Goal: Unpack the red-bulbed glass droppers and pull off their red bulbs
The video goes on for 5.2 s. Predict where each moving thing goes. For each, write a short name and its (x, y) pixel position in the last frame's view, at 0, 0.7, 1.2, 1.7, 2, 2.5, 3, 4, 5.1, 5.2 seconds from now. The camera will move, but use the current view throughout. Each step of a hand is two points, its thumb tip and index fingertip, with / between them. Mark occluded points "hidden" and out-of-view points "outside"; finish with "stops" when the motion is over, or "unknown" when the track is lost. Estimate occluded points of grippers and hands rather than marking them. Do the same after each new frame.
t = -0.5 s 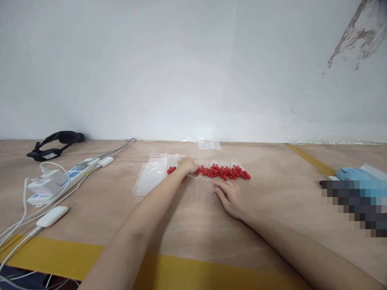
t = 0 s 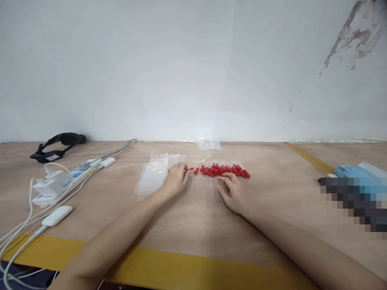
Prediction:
red rubber bulb: (189, 170) (200, 191) (184, 182) (170, 173) (163, 169) (166, 179) hidden hidden hidden hidden
clear glass dropper tube: (200, 164) (210, 192) (210, 196) (223, 188) (220, 181) (219, 190) hidden hidden hidden hidden
red rubber bulb: (196, 171) (196, 171) (196, 171) (196, 171) (196, 171) (196, 171) (196, 171) (193, 187) hidden hidden
clear glass dropper tube: hidden (201, 163) (201, 163) (201, 163) (201, 163) (201, 163) (201, 163) (208, 184) (209, 200) (210, 200)
left hand: (190, 170)/(188, 171) (201, 194)/(201, 191) (206, 197)/(205, 198) (196, 191)/(196, 193) (164, 171)/(167, 169) (166, 173)/(166, 176) (193, 171)/(189, 172) (193, 190)/(191, 190) (204, 200)/(202, 202) (203, 200)/(201, 202)
right hand: (220, 186)/(217, 179) (211, 195)/(208, 191) (212, 197)/(209, 197) (223, 191)/(218, 188) (226, 184)/(221, 180) (223, 187)/(220, 186) (215, 191)/(215, 187) (223, 184)/(218, 175) (213, 200)/(210, 200) (214, 201)/(210, 199)

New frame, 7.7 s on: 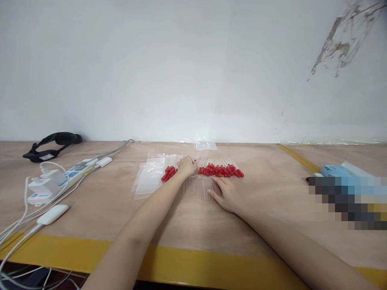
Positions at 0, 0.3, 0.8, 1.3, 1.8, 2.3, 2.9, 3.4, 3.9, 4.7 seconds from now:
red rubber bulb: (195, 162) (191, 184) (198, 191) hidden hidden hidden (199, 195) (176, 182) (159, 172) hidden
clear glass dropper tube: (200, 157) (205, 178) (206, 190) (205, 194) (205, 196) (205, 197) (206, 195) (220, 184) (219, 180) hidden
left hand: (196, 162)/(193, 164) (193, 185)/(190, 186) (196, 192)/(196, 193) (202, 196)/(202, 196) (201, 196)/(199, 199) (200, 197)/(198, 201) (200, 197)/(197, 198) (187, 186)/(184, 194) (160, 174)/(161, 168) (188, 173)/(187, 173)
right hand: (210, 190)/(211, 179) (212, 189)/(213, 173) (208, 193)/(204, 188) (208, 197)/(203, 197) (209, 198)/(204, 197) (214, 198)/(205, 196) (210, 197)/(205, 199) (222, 189)/(216, 188) (224, 184)/(222, 184) (213, 190)/(214, 184)

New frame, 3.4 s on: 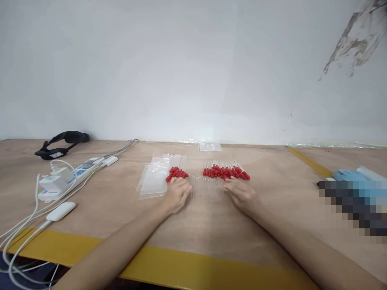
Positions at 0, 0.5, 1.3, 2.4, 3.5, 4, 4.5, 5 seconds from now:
red rubber bulb: (180, 182) (163, 172) hidden hidden hidden hidden hidden hidden
red rubber bulb: hidden hidden hidden (194, 181) (205, 197) (180, 180) (161, 167) (162, 171)
clear glass dropper tube: hidden hidden hidden (208, 174) (210, 198) (210, 202) (225, 182) (223, 189)
left hand: (191, 187)/(189, 195) (165, 174)/(165, 168) (192, 174)/(191, 173) (190, 185)/(192, 182) (207, 199)/(205, 200) (206, 202)/(205, 205) (162, 168)/(165, 165) (165, 166)/(165, 168)
right hand: (228, 192)/(221, 190) (229, 186)/(227, 185) (218, 192)/(218, 186) (230, 183)/(226, 173) (213, 201)/(207, 200) (221, 205)/(210, 202) (233, 185)/(226, 181) (226, 187)/(223, 186)

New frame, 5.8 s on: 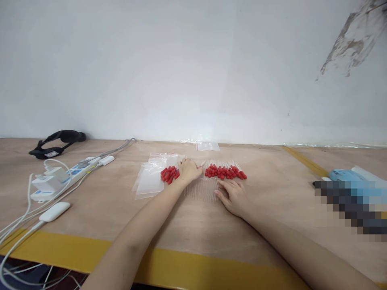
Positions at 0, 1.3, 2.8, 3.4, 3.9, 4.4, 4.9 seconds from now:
red rubber bulb: (200, 168) hidden (172, 169) (161, 170) (161, 172) hidden hidden
clear glass dropper tube: (204, 163) (207, 198) (221, 184) (221, 188) hidden hidden hidden
red rubber bulb: hidden hidden hidden hidden hidden (207, 170) (199, 167)
left hand: (201, 166)/(196, 170) (204, 200)/(205, 199) (177, 175)/(180, 177) (166, 169)/(166, 171) (161, 166)/(162, 166) (210, 171)/(206, 170) (200, 168)/(199, 171)
right hand: (217, 191)/(217, 182) (210, 200)/(207, 200) (226, 187)/(222, 184) (226, 188)/(223, 188) (216, 193)/(218, 187) (221, 188)/(220, 183) (222, 187)/(221, 180)

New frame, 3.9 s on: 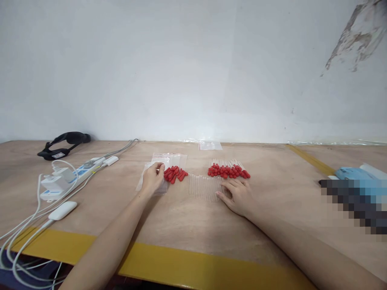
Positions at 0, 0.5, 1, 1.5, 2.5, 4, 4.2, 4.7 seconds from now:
red rubber bulb: hidden (210, 169) (202, 166) (203, 192) hidden hidden hidden hidden
clear glass dropper tube: hidden hidden (210, 160) (212, 192) (210, 200) (226, 187) hidden hidden
red rubber bulb: hidden hidden hidden hidden hidden hidden (210, 168) (203, 163)
left hand: (164, 166)/(165, 165) (213, 170)/(209, 169) (202, 168)/(201, 170) (199, 195)/(199, 192) (201, 199)/(200, 203) (210, 166)/(205, 168) (215, 165)/(209, 169) (203, 164)/(201, 168)
right hand: (219, 192)/(221, 186) (224, 187)/(223, 182) (225, 186)/(224, 178) (217, 197)/(212, 187) (221, 200)/(216, 200) (229, 185)/(224, 184) (232, 182)/(227, 183) (232, 180)/(230, 173)

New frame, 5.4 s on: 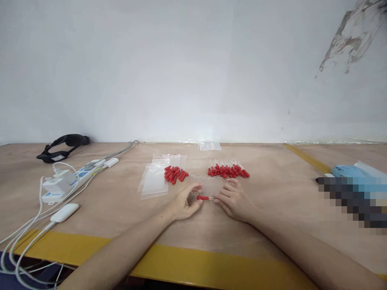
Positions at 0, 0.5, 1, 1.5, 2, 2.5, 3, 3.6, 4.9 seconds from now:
red rubber bulb: (203, 197) (190, 183) (178, 172) (169, 161) (169, 166) hidden hidden hidden hidden
clear glass dropper tube: (213, 198) (211, 201) (212, 202) (226, 179) hidden hidden hidden hidden hidden
red rubber bulb: hidden hidden hidden hidden hidden hidden (209, 169) (199, 177) hidden
clear glass dropper tube: hidden hidden hidden hidden hidden hidden hidden (210, 170) (213, 199)
left hand: (203, 202)/(204, 188) (205, 200)/(205, 205) (204, 200)/(203, 207) (170, 166)/(172, 162) (171, 164)/(170, 161) (199, 168)/(198, 168) (211, 169)/(210, 171) (206, 178)/(207, 176) (210, 199)/(207, 206)
right hand: (217, 199)/(214, 198) (215, 202)/(215, 204) (225, 202)/(215, 202) (232, 183)/(229, 182) (221, 189)/(223, 185) (229, 179)/(228, 185) (229, 180)/(229, 188) (229, 182)/(229, 171) (223, 200)/(217, 201)

